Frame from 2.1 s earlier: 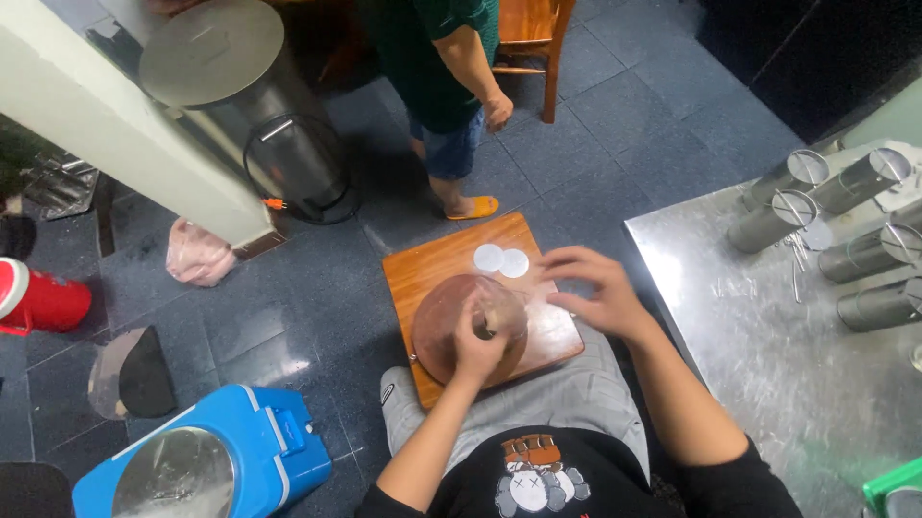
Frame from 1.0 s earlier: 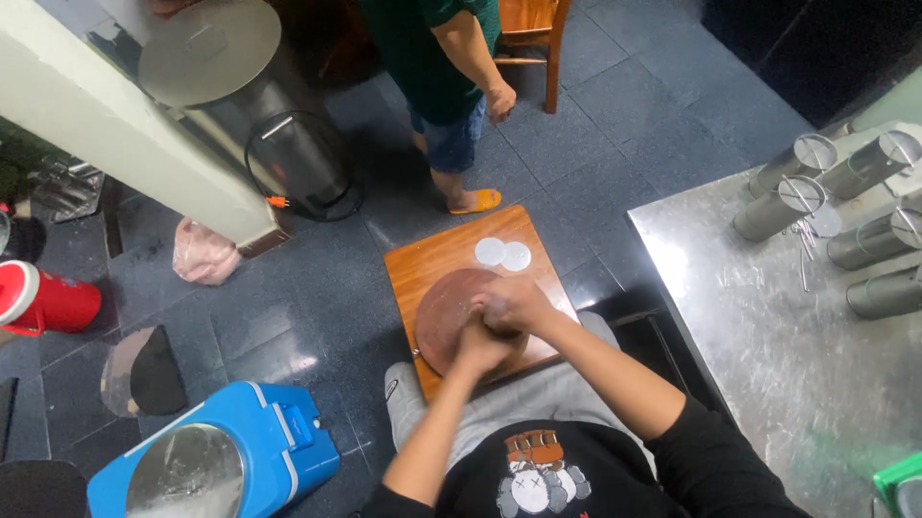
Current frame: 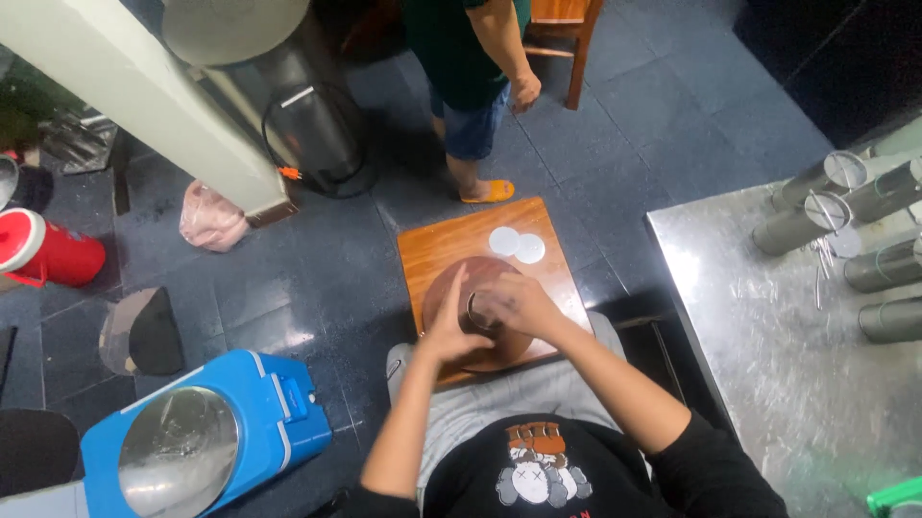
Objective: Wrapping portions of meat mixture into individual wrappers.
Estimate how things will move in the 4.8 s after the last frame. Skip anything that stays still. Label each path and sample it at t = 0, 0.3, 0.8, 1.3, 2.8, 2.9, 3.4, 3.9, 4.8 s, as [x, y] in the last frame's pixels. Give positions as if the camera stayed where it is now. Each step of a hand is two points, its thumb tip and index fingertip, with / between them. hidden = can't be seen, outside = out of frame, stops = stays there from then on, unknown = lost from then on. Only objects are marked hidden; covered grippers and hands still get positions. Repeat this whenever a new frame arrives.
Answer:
left hand: [495, 345]/[466, 267] [513, 322]/[474, 294] [518, 332]/[486, 289] [500, 325]/[443, 282] [508, 324]/[491, 287] [507, 329]/[483, 291] [501, 323]/[477, 288] [505, 332]/[474, 290] [506, 332]/[479, 288]
right hand: [482, 300]/[483, 300] [483, 309]/[477, 268] [511, 306]/[499, 285] [454, 341]/[471, 268] [489, 309]/[483, 309] [488, 309]/[484, 308] [491, 306]/[477, 307] [494, 310]/[487, 311] [499, 302]/[492, 306]

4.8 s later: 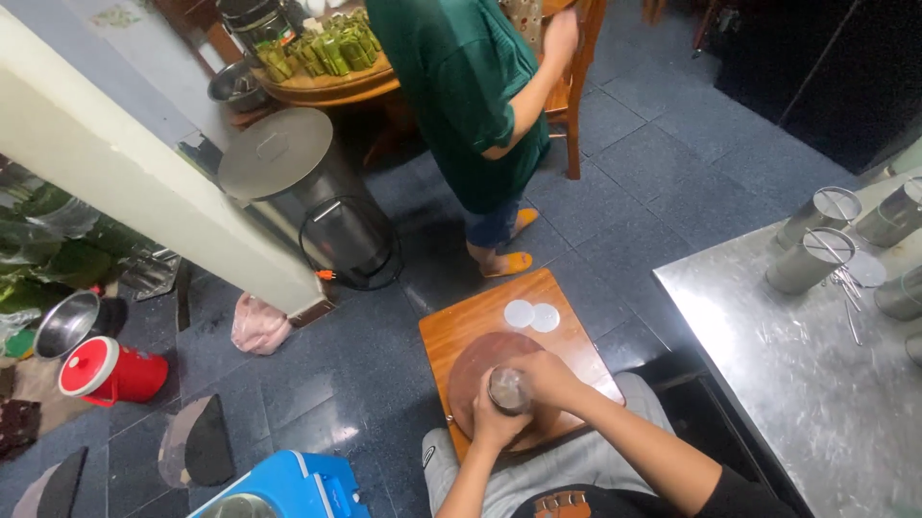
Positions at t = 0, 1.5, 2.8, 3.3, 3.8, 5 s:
clear plastic bag of meat mixture: [509, 386] [514, 373] [506, 374] [500, 367] [501, 385] [496, 364]
left hand: [530, 408]/[498, 366] [514, 374]/[508, 377] [510, 393]/[512, 390] [526, 384]/[495, 361] [520, 414]/[504, 359] [498, 383]/[497, 375]
right hand: [517, 378]/[511, 383] [508, 395]/[512, 355] [516, 383]/[505, 374] [510, 371]/[517, 378] [510, 387]/[516, 390] [508, 378]/[513, 382]

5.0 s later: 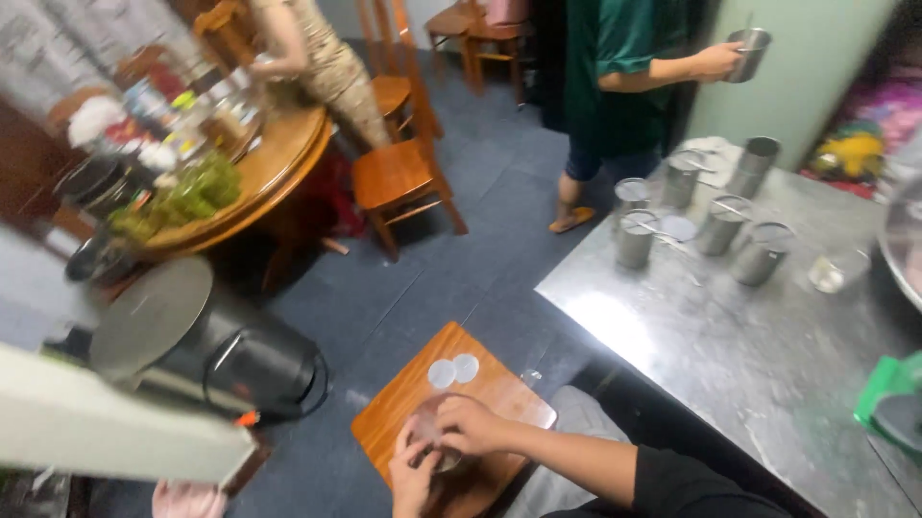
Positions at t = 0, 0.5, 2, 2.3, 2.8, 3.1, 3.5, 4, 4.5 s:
clear plastic bag of meat mixture: [429, 430] [432, 432] [447, 436] [448, 428] [447, 425] [443, 434] [445, 423] [442, 420] [439, 431]
left hand: [441, 449]/[438, 442] [443, 445]/[426, 420] [454, 456]/[451, 454] [442, 444]/[444, 439] [449, 441]/[447, 440] [461, 440]/[450, 437] [458, 437]/[450, 437] [452, 438]/[451, 441] [451, 441]/[450, 448]
right hand: [440, 438]/[446, 440] [449, 440]/[450, 445] [464, 479]/[439, 449] [451, 461]/[440, 428] [454, 454]/[439, 402] [443, 437]/[457, 427] [457, 427]/[442, 397] [435, 395]/[436, 391] [420, 410]/[418, 412]

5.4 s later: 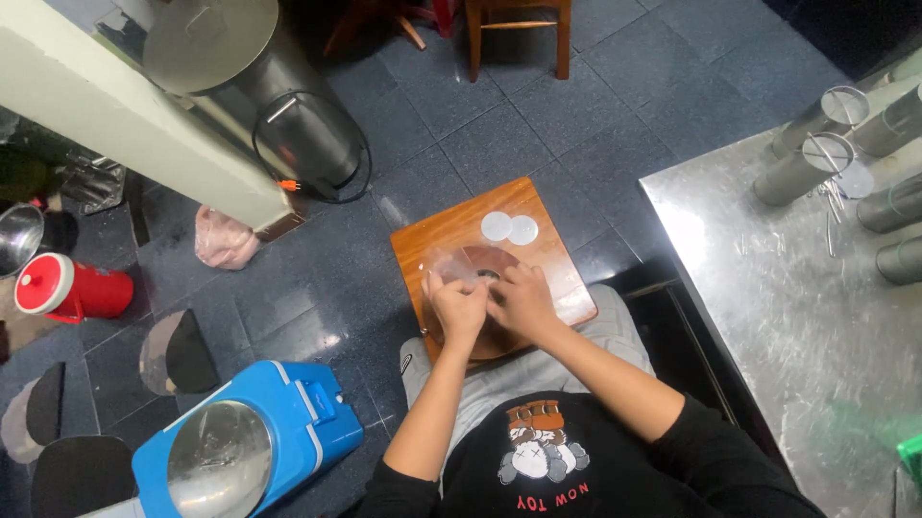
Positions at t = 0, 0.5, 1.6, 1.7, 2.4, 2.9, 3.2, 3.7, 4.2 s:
clear plastic bag of meat mixture: [464, 272] [480, 269] [478, 284] [485, 288] [486, 295] [476, 311] [474, 299] [483, 307] [478, 309]
left hand: [485, 283]/[474, 288] [499, 294]/[488, 283] [507, 308]/[477, 276] [505, 312]/[479, 271] [507, 312]/[486, 270] [516, 310]/[473, 281] [502, 305]/[475, 259] [503, 323]/[489, 275] [493, 337]/[479, 274]
right hand: [485, 303]/[490, 288] [483, 293]/[490, 293] [486, 286]/[493, 288] [487, 284]/[490, 286] [496, 290]/[493, 292] [487, 293]/[483, 296] [481, 287]/[477, 289] [482, 293]/[478, 299] [490, 295]/[485, 300]

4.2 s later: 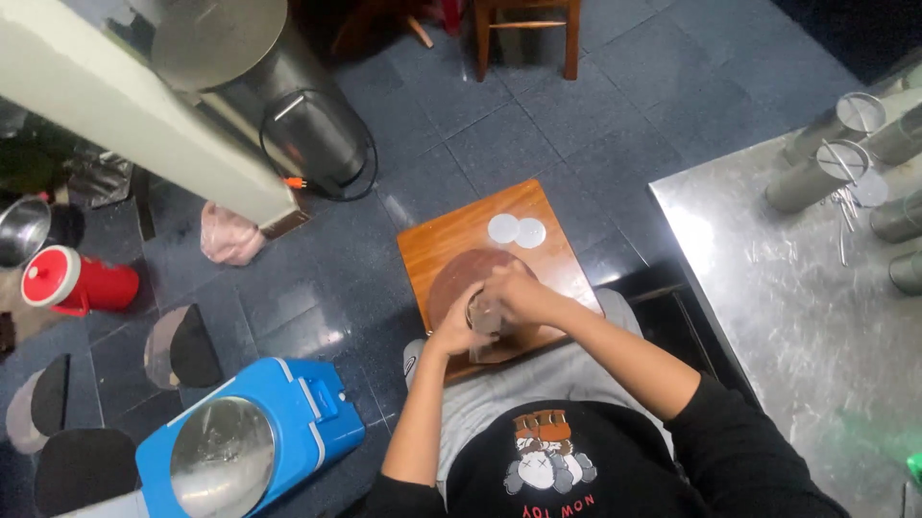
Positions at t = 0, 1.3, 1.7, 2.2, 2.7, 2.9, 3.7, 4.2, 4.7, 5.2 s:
clear plastic bag of meat mixture: [486, 318] [492, 304] [498, 294] [504, 294] [492, 300] stops
left hand: [500, 347]/[487, 282] [502, 317]/[499, 307] [503, 302]/[496, 314] [492, 311]/[493, 306] [483, 296]/[487, 299] [493, 308]/[483, 288] [481, 299]/[477, 298] [476, 299]/[474, 299] [490, 304]/[476, 286] [489, 300]/[481, 300]
right hand: [497, 304]/[493, 309] [490, 312]/[484, 298] [479, 330]/[496, 300] [531, 251]/[527, 266] [495, 297]/[502, 294] [494, 296]/[508, 292] [504, 324]/[481, 264] [500, 298]/[484, 283] [485, 299]/[483, 295] [486, 307]/[475, 285]

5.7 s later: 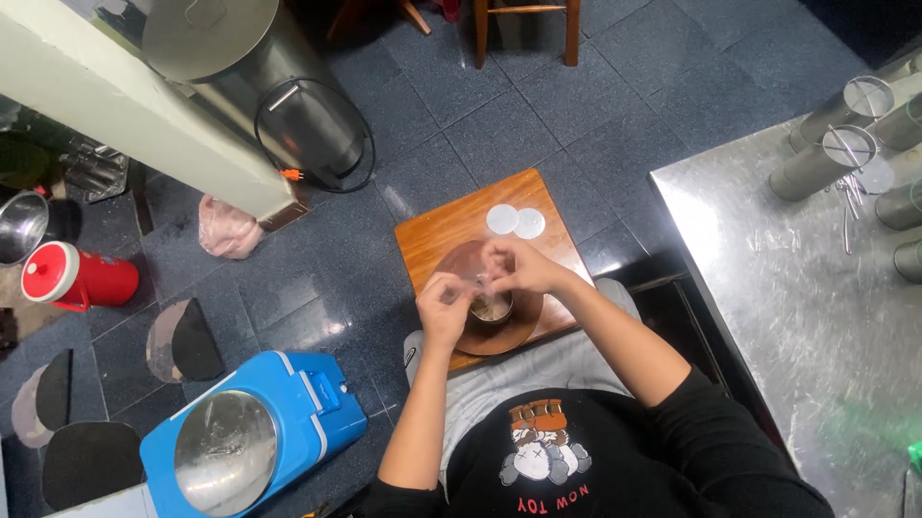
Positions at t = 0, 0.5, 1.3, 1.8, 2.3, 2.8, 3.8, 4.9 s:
left hand: [482, 286]/[472, 285] [484, 285]/[480, 288] [489, 292]/[481, 276] [485, 281]/[479, 296] [489, 275]/[487, 285] [476, 281]/[475, 258] [519, 315]/[467, 286] [508, 315]/[485, 266]
right hand: [483, 297]/[480, 270] [484, 296]/[488, 279] [497, 288]/[495, 284] [503, 269]/[503, 259] [488, 317]/[488, 290] [478, 317]/[478, 293] [490, 297]/[492, 297] [480, 304]/[484, 296]

